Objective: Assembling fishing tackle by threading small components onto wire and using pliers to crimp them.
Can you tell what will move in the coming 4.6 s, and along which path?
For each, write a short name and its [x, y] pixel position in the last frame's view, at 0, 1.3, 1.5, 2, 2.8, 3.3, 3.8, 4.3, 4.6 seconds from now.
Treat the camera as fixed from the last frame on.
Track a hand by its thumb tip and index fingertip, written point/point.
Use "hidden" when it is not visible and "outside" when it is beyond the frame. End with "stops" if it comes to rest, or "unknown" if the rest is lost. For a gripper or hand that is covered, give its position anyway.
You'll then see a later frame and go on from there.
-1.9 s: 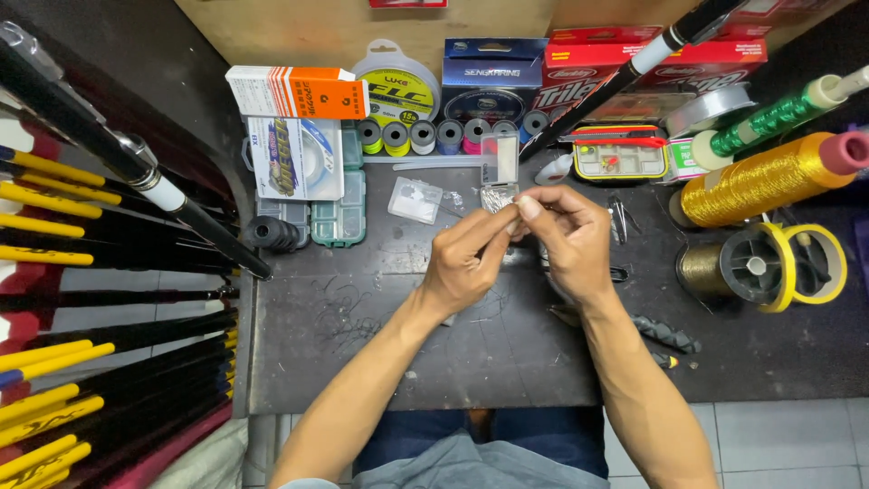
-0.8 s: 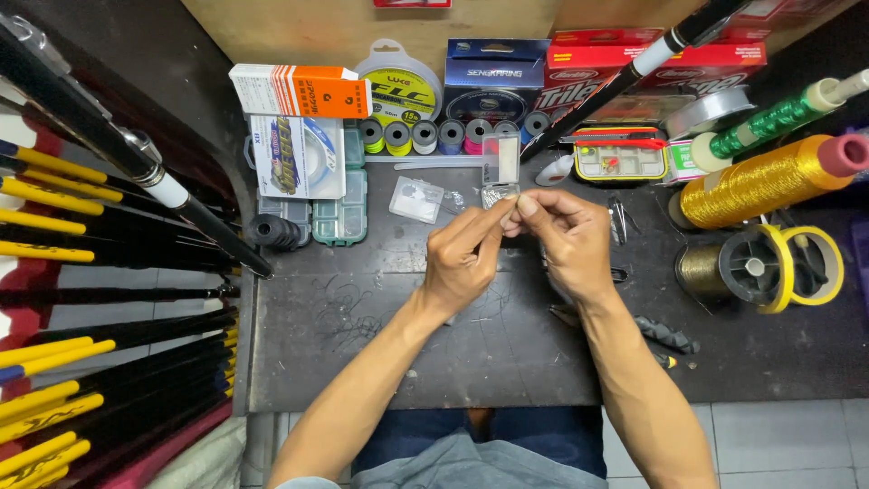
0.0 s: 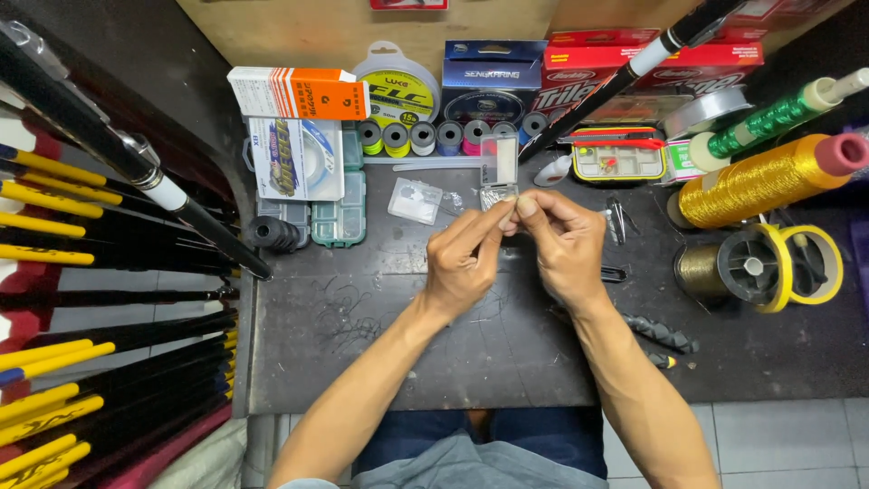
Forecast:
pliers with dark wrapped handles: [630, 326] [614, 343] [617, 337] [635, 382] [621, 387] [635, 384] [623, 410] [623, 396] [624, 396]
thin stiff wire: [512, 201] [522, 267] [514, 355] outside outside hidden hidden hidden hidden
tiny metal crimp connector: [517, 196] [515, 207] [510, 251] [539, 359] [543, 358] [552, 356] [545, 377] [544, 370] [542, 369]
left hand: [500, 217]/[515, 201] [506, 237]/[511, 214] [500, 277]/[506, 254] [522, 365]/[525, 361] [521, 369]/[532, 362] [525, 357]/[547, 366] [529, 372]/[536, 384] [522, 371]/[533, 376] [523, 369]/[529, 373]
right hand: [521, 196]/[512, 201] [600, 345]/[609, 314] [610, 344]/[615, 315] [608, 396]/[665, 406] [594, 405]/[644, 400] [649, 373]/[691, 414] [595, 424]/[633, 432] [607, 388]/[672, 424] [617, 383]/[677, 427]

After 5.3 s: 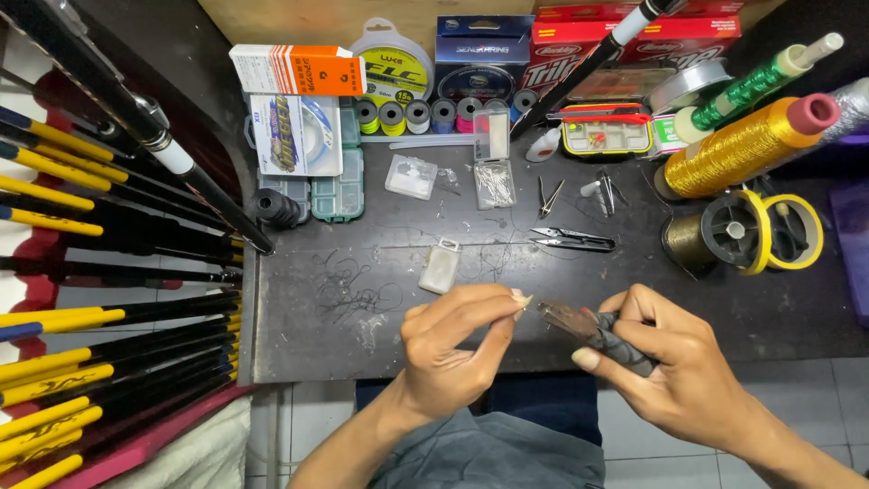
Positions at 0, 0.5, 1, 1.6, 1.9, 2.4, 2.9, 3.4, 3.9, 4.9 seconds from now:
pliers with dark wrapped handles: [607, 338] [600, 346] [605, 346] [615, 342] [617, 340] [586, 334] [554, 340] [560, 333] [554, 312] [561, 335]
small frosted plastic case with hang tab: [440, 268] [440, 268] [440, 268] [440, 268] [440, 268] [446, 269] [458, 305] [507, 282] [473, 281] [412, 277]
thin stiff wire: [523, 303] [525, 307] [534, 303] [545, 284] [539, 293] stops
tiny metal crimp connector: [531, 299] [532, 310] [536, 308] [565, 316] [565, 312] [530, 306] [488, 323] [496, 301] [503, 282] [522, 292]
left hand: [513, 306]/[519, 303] [514, 303]/[525, 303] [519, 305]/[530, 305] [514, 299]/[533, 287] [534, 285]/[513, 275] [459, 262]/[442, 223] [475, 279]/[511, 276] [517, 276]/[518, 277] [445, 269]/[434, 234] [513, 290]/[515, 290]
right hand: [581, 355]/[613, 368] [572, 362]/[607, 374] [576, 357]/[622, 345] [621, 348]/[598, 348] [619, 340]/[594, 342] [577, 332]/[571, 344] [543, 342]/[558, 355] [536, 333]/[568, 349] [541, 311]/[552, 320] [541, 349]/[592, 369]

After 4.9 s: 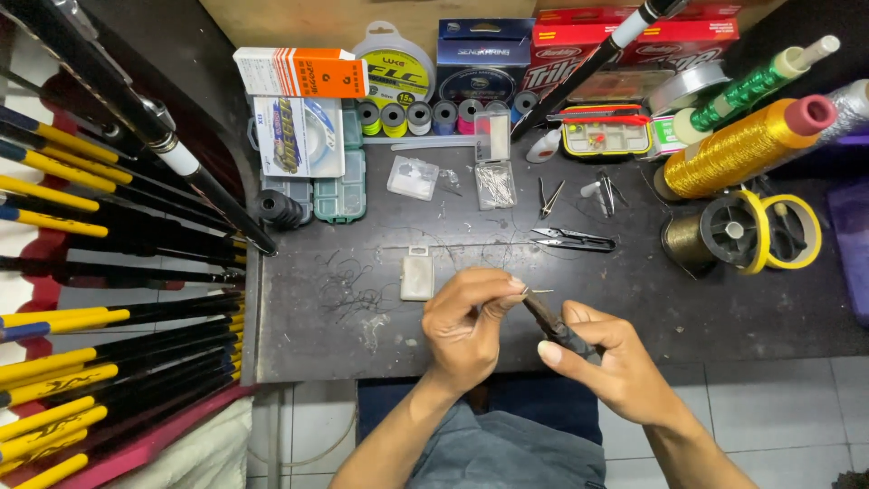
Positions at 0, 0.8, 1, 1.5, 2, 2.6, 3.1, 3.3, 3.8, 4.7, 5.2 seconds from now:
pliers with dark wrapped handles: [562, 334] [571, 330] [573, 333] [577, 331] [571, 328] [569, 295] [575, 295] [576, 294] [592, 289] [606, 276] [570, 266]
thin stiff wire: [540, 291] [540, 291] [540, 291] [540, 291] [540, 291] [540, 291] [540, 291] [540, 291] [540, 291] [548, 267] [430, 122]
tiny metal crimp connector: [524, 292] [514, 302] [512, 308] [515, 305] [512, 304] hidden hidden hidden hidden hidden hidden
left hand: [515, 290]/[518, 290] [507, 300]/[507, 297] [504, 303]/[508, 303] [509, 302]/[508, 302] [504, 300]/[508, 297] [427, 221]/[429, 221] [434, 213]/[428, 228] [433, 212]/[433, 213] [501, 286]/[488, 282] [531, 278]/[533, 274] [430, 145]/[435, 132]
right hand: [543, 348]/[594, 368] [559, 326]/[611, 370] [554, 323]/[612, 371] [556, 318]/[610, 367] [549, 328]/[597, 358] [543, 303]/[572, 317] [547, 305]/[573, 316] [549, 304]/[581, 322] [570, 299]/[598, 321] [586, 288]/[608, 293] [561, 278]/[579, 268]

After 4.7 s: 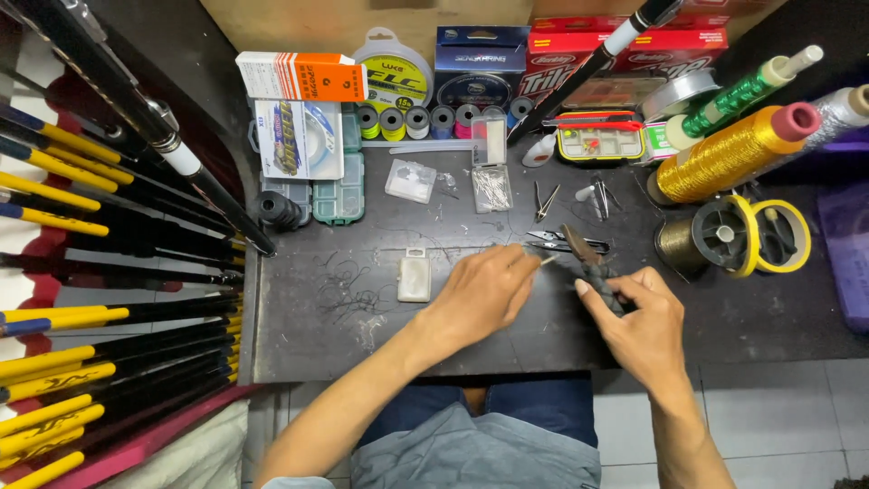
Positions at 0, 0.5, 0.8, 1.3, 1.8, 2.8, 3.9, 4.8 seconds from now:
pliers with dark wrapped handles: [597, 274] [560, 263] [553, 246] [554, 199] stops
thin stiff wire: [540, 264] [426, 121] [418, 103] [430, 126] [438, 120] [451, 125] [463, 141] [476, 140]
left hand: [525, 277]/[528, 273] [427, 145]/[431, 133] [421, 126]/[425, 118] [437, 154]/[439, 144] [443, 156]/[447, 145] [455, 162]/[457, 151] [467, 171]/[471, 160] [479, 180]/[489, 164]
right hand: [580, 287]/[601, 293] [555, 278]/[573, 268] [557, 255]/[568, 252] [488, 183]/[491, 178] [487, 184]/[496, 185] [493, 175]/[495, 177] [501, 163]/[498, 149] [501, 169]/[507, 152]

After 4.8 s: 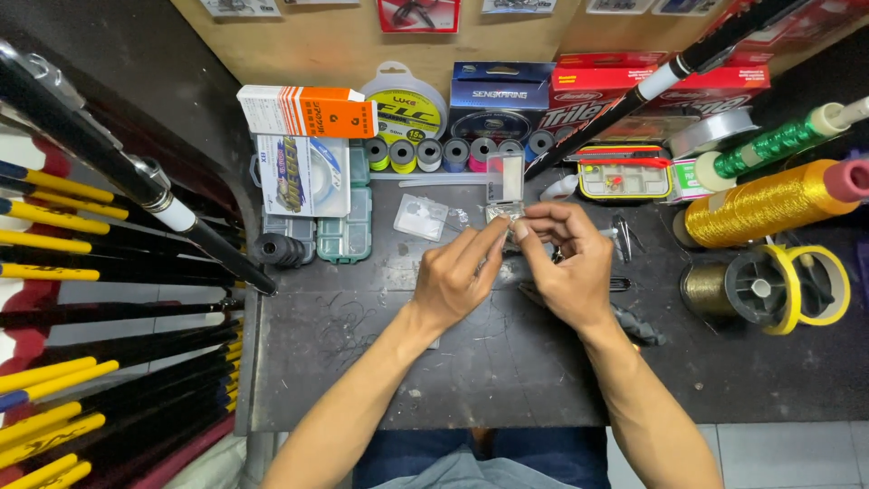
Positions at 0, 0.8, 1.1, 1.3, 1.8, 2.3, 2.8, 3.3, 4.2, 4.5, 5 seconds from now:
right hand: [524, 226]/[531, 207] [543, 213]/[543, 203] [538, 215]/[536, 206] [537, 215]/[534, 209] [520, 229]/[512, 221] [519, 224]/[511, 225] [517, 228]/[509, 230] [520, 225]/[515, 226] stops

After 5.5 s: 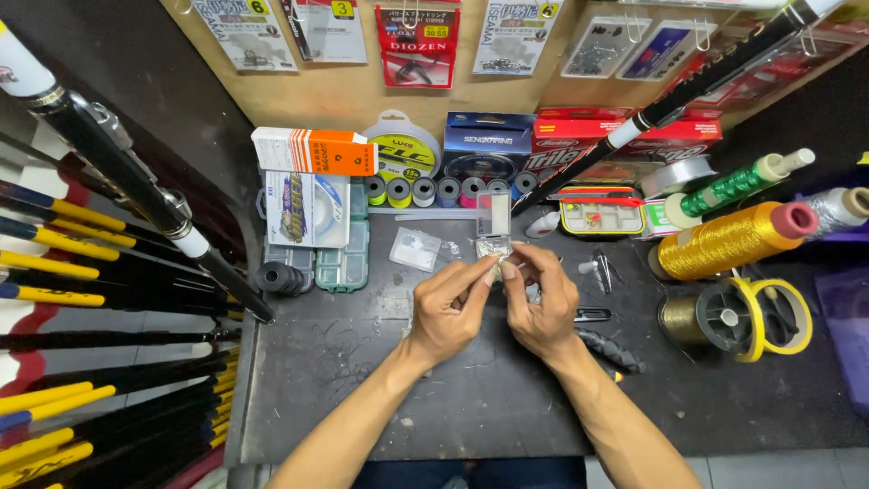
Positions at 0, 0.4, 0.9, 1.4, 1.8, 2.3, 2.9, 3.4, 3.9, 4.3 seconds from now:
pliers with dark wrapped handles: [591, 341] [591, 341] [591, 341] [591, 341] [591, 341] [575, 350] [583, 366] [623, 399] [612, 432] [608, 438]
thin stiff wire: [496, 265] [499, 266] [497, 265] [493, 263] [493, 258] [474, 244] [488, 258] [520, 341] [535, 407] [536, 412]
tiny metal crimp connector: [501, 259] [504, 262] [503, 261] [500, 257] [499, 251] [479, 235] [492, 253] [529, 342] [543, 409] [540, 407]
left hand: [487, 274]/[500, 256] [491, 277]/[501, 259] [489, 275]/[497, 255] [486, 277]/[495, 254] [485, 273]/[491, 252] [470, 261]/[471, 241] [481, 279]/[483, 257] [512, 355]/[515, 338] [517, 414]/[529, 406] [519, 418]/[532, 411]
right hand: [511, 262]/[514, 245] [512, 261]/[508, 258] [513, 259]/[506, 257] [509, 263]/[511, 249] [534, 259]/[540, 242] [568, 364]/[585, 331] [579, 375]/[583, 350] [593, 405]/[637, 419] [590, 449]/[631, 460] [587, 456]/[623, 459]

